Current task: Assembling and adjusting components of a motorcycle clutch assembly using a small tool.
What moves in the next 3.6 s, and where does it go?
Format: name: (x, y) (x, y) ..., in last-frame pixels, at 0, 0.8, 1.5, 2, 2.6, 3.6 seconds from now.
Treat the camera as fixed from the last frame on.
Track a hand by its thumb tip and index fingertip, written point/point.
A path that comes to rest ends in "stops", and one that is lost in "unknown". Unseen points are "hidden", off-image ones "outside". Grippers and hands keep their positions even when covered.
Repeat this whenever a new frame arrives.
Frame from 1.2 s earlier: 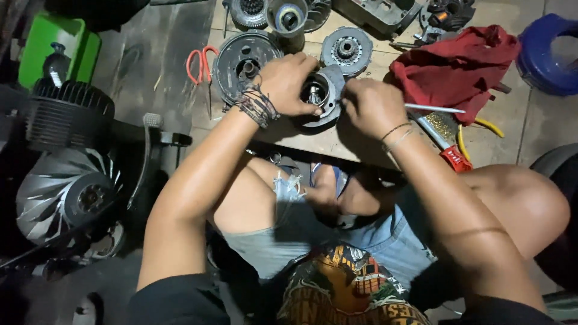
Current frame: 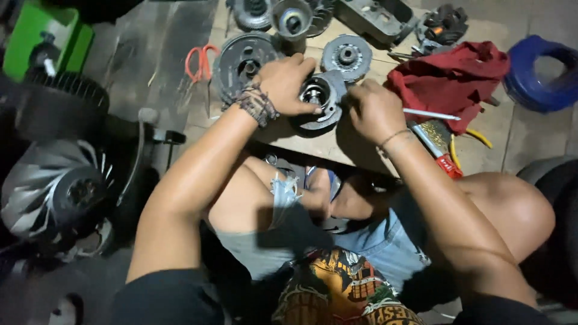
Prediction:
thin metal hand tool: (423, 113) (425, 117) (407, 112) (342, 113) (331, 125) (331, 128)
right hand: (353, 111)/(352, 98) (355, 107)/(359, 98) (361, 101)/(361, 91) (344, 114)/(346, 104) (337, 126)/(334, 108) (334, 139)/(333, 118)

